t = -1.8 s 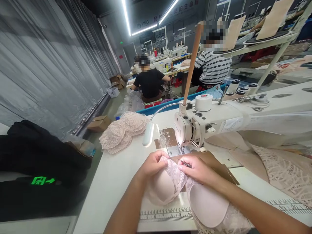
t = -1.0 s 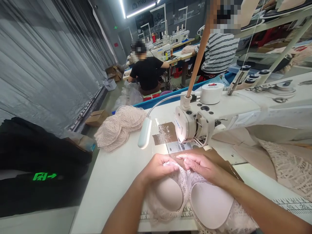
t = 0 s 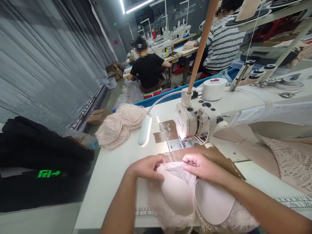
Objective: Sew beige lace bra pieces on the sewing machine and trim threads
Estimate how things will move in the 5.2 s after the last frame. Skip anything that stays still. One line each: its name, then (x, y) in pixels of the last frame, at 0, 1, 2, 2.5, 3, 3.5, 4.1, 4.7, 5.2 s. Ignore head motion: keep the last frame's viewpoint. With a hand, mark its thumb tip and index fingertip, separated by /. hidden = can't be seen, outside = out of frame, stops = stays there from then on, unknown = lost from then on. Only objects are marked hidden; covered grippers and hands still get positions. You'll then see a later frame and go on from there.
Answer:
beige lace bra cup: (175, 192) (172, 185) (174, 187) (175, 186) (176, 188) (178, 167) (180, 162) stops
black thread snips: (188, 163) (182, 154) (179, 160) (181, 157) (180, 159) (186, 159) (192, 158) stops
left hand: (166, 180)/(168, 168) (177, 163)/(175, 164) (180, 163)/(175, 165) (179, 165)/(177, 166) (182, 165)/(180, 167) (167, 149)/(168, 150) (180, 163)/(185, 148) (177, 161)/(185, 147) (183, 157)/(186, 148)
right hand: (180, 166)/(187, 171) (182, 156)/(176, 157) (176, 162)/(175, 163) (183, 158)/(178, 158) (181, 162)/(184, 164) unknown

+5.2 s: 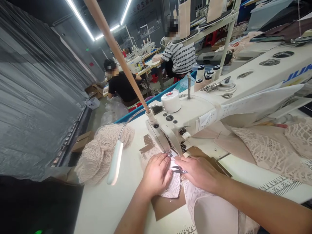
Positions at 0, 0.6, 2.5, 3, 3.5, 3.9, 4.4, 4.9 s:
beige lace bra cup: (171, 179) (169, 176) (153, 161) (157, 165) (141, 216) (53, 207) (78, 173) (87, 172)
beige lace bra cup: (218, 213) (218, 213) (218, 213) (201, 207) (183, 201) (93, 178) hidden hidden
black thread snips: (180, 170) (181, 172) (178, 173) (178, 182) (179, 196) (86, 185) (122, 179) (264, 148)
left hand: (171, 171)/(172, 159) (169, 171)/(175, 161) (165, 172)/(174, 164) (159, 166)/(160, 153) (143, 193)/(139, 192) (65, 190)/(69, 190) (105, 162)/(94, 150) (143, 194)/(142, 177)

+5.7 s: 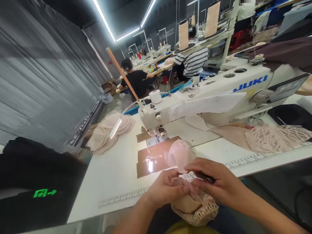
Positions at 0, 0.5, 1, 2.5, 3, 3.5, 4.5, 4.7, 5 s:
black thread snips: (205, 177) (225, 179) (165, 172) (199, 145) stops
beige lace bra cup: (195, 203) (152, 215) (120, 193) (152, 190) (151, 188) (149, 186) (153, 197) (153, 194) (147, 181)
beige lace bra cup: (181, 156) (158, 174) (119, 169) (132, 164) (112, 165) stops
left hand: (189, 190)/(193, 182) (139, 189)/(141, 187) (126, 176)/(131, 164) (138, 172)/(140, 163) (136, 185)/(133, 161) (134, 192)/(144, 191) (142, 183)/(147, 196) (131, 180)/(146, 182) (152, 196)/(155, 175)
right hand: (191, 178)/(185, 172) (197, 181)/(211, 191) (148, 178)/(148, 176) (154, 182)/(159, 184) unknown

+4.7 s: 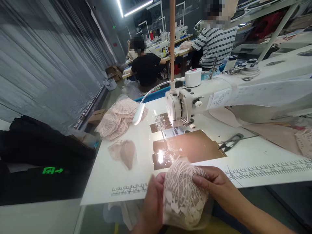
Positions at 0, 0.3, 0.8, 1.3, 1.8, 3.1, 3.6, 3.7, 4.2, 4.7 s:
beige lace bra cup: (185, 194) (176, 178) (181, 197) (178, 184) (180, 183) (174, 145) (167, 143) (168, 143) (168, 140) (150, 148)
left hand: (155, 174)/(172, 178) (188, 196)/(183, 171) (174, 201)/(169, 173) (174, 183)/(173, 177) (175, 170)/(173, 173) (180, 143)/(181, 150) (176, 137)/(180, 136) (176, 137)/(180, 136) (173, 136)/(176, 131) (148, 138)/(148, 132)
right hand: (192, 177)/(196, 189) (182, 175)/(185, 180) (181, 191)/(181, 192) (173, 172)/(183, 181) (175, 166)/(177, 170) (187, 145)/(183, 148) (188, 141)/(179, 139) (189, 140)/(179, 138) (189, 140)/(178, 138) (184, 140)/(177, 139)

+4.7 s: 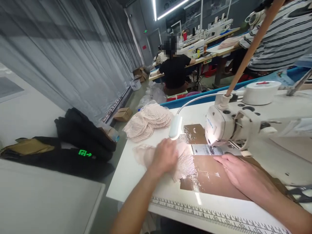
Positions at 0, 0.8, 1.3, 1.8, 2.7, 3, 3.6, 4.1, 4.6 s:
beige lace bra cup: (178, 161) (173, 156) (152, 156) stops
beige lace bra cup: (145, 156) (190, 183) (204, 190) (218, 198) outside (222, 231) outside (220, 230) (226, 231)
left hand: (176, 150)/(177, 142) (166, 168)/(174, 167) (163, 173)/(159, 160) (174, 190)/(179, 187) outside/(207, 196) outside/(221, 214) outside/(192, 192) (222, 228)/(219, 218) (221, 202)/(216, 206)
right hand: (225, 164)/(213, 159) (190, 197)/(178, 187) unknown

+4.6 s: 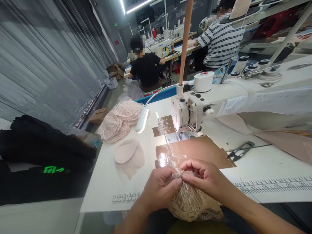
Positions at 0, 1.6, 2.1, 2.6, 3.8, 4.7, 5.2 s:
beige lace bra cup: (191, 201) (171, 151) (169, 146) (168, 142) (181, 169) (175, 157) (174, 157)
right hand: (182, 175)/(182, 176) (197, 150)/(188, 151) (197, 148)/(184, 144) (196, 149)/(185, 146) (195, 150)/(186, 149) (196, 146)/(188, 149) (196, 161)/(189, 163)

